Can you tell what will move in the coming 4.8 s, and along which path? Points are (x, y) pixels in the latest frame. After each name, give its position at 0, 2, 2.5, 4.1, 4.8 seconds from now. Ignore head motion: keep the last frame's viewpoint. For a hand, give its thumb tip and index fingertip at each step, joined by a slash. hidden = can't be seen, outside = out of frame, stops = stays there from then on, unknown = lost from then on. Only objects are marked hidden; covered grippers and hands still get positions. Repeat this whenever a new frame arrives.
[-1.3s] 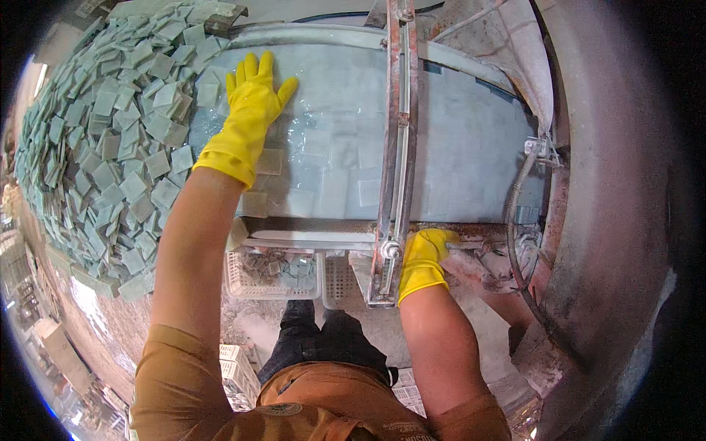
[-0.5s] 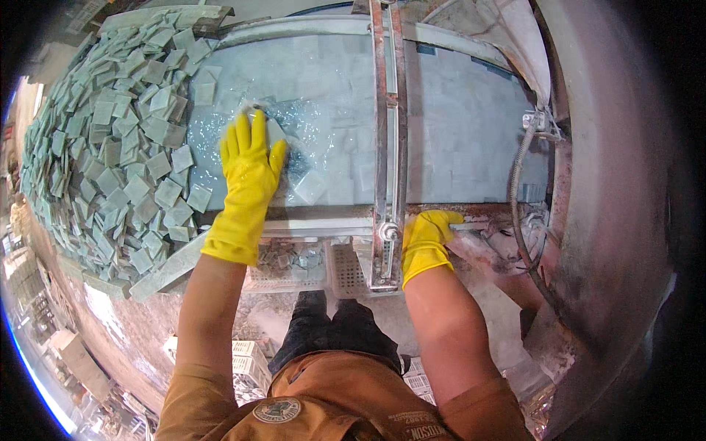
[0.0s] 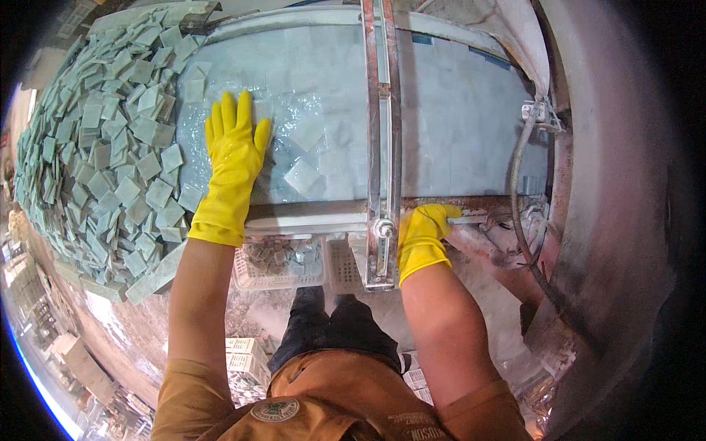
left hand: (264, 126)/(250, 97) (298, 147)/(274, 110) (342, 171)/(313, 127) (251, 128)/(233, 91) (262, 90)/(250, 64)
right hand: (405, 218)/(426, 215) (415, 223)/(428, 221) (445, 202)/(441, 219) (456, 212)/(444, 210) (459, 218)/(449, 223)

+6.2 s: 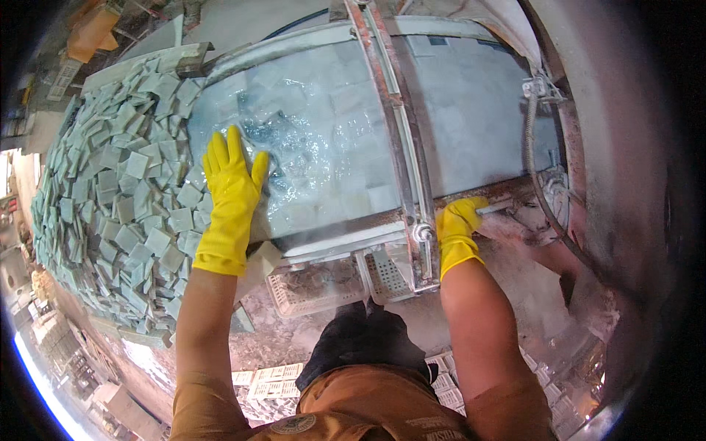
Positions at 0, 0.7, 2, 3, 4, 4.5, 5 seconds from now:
pale green square tile: hidden hidden (271, 143) (266, 165) hidden hidden hidden
left hand: (268, 159)/(238, 127) (284, 157)/(277, 128) (275, 161)/(259, 123) (264, 179)/(262, 157) (276, 104)/(239, 83) (294, 123)/(263, 91) (294, 189)/(243, 168)

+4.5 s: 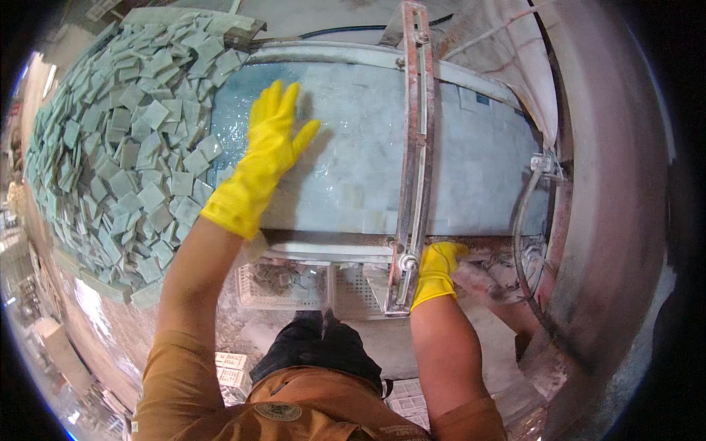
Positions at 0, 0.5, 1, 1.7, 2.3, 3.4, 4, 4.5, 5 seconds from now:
pale green square tile: hidden hidden (255, 209) (275, 202) (312, 181) hidden hidden hidden hidden
left hand: (313, 127)/(295, 87) (293, 187)/(250, 153) (338, 225)/(320, 181) (346, 190)/(317, 152) (304, 182)/(308, 166) (330, 192)/(307, 152) (317, 187)/(316, 148) (313, 214)/(281, 182) (303, 224)/(302, 191)
right hand: (459, 244)/(448, 254) (455, 245)/(439, 252) (461, 246)/(444, 252) (458, 243)/(440, 251) (449, 247)/(441, 251) (448, 244)/(441, 249) (459, 244)/(445, 253) (420, 250)/(432, 254) (440, 246)/(441, 250)

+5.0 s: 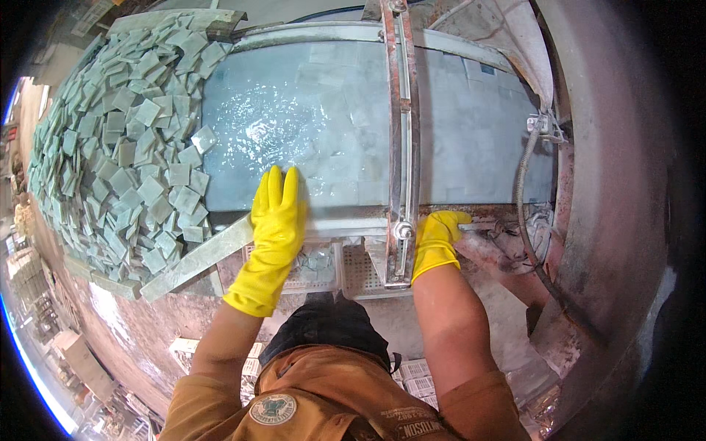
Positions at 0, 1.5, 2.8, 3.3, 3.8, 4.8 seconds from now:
bunch of pale green square tiles: hidden (177, 179) (177, 179) (200, 171) (256, 127) (251, 143)
left hand: (299, 202)/(294, 170) (313, 210)/(306, 171) (221, 209)/(195, 177) (232, 191)/(204, 151) (267, 145)/(239, 112) (283, 162)/(264, 117)
right hand: (444, 218)/(445, 222) (462, 215)/(448, 224) (424, 220)/(442, 209) (442, 222)/(454, 216) (462, 223)/(471, 219) (457, 213)/(455, 224)

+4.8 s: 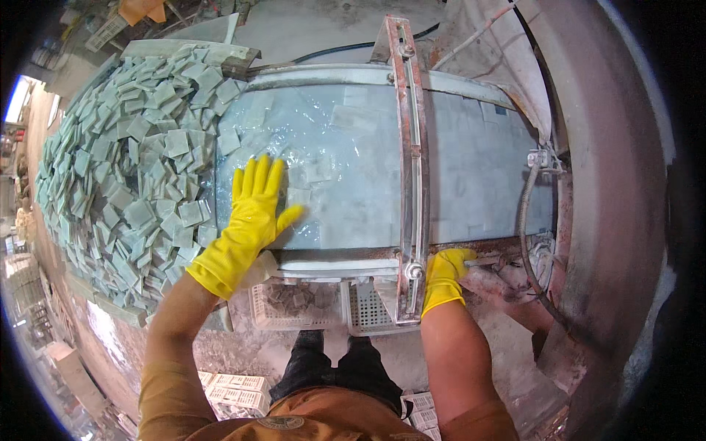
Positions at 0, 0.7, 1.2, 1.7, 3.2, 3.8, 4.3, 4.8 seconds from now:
bunch of pale green square tiles: (261, 182) (305, 169) (316, 166) (370, 161) hidden hidden hidden hidden
left hand: (294, 202)/(277, 157) (316, 184)/(304, 143) (346, 182)/(336, 147) (306, 112)/(297, 81) (339, 118)/(312, 86) (312, 120)/(287, 92) (330, 177)/(316, 133) (365, 186)/(348, 139)

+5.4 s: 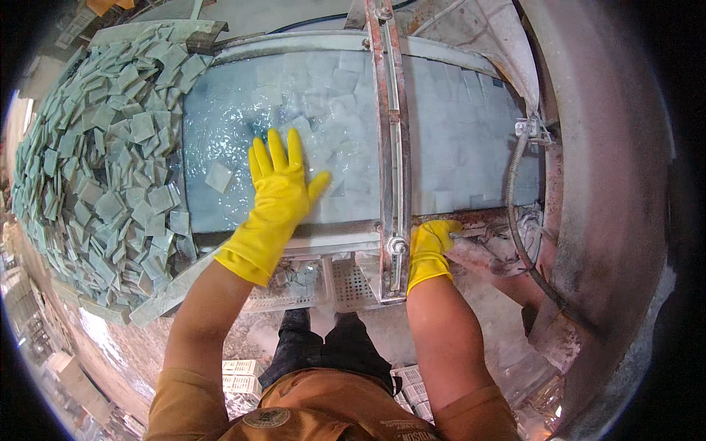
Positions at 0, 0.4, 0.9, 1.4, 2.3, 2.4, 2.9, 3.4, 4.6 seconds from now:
bunch of pale green square tiles: hidden (152, 71) (133, 56) (158, 56) (167, 88) (180, 99) (192, 124) (223, 116) (223, 116)
left hand: (320, 173)/(291, 129) (318, 202)/(300, 152) (154, 40)/(138, 19) (174, 39)/(159, 27) (186, 61)/(161, 45) (199, 74)/(175, 57) (225, 171)/(207, 132) (239, 184)/(229, 147) (323, 180)/(293, 139)
right hand: (452, 227)/(440, 234) (451, 222)/(447, 234) (425, 234)/(442, 227) (420, 243)/(438, 241) (449, 224)/(447, 238) (453, 225)/(450, 239) stops

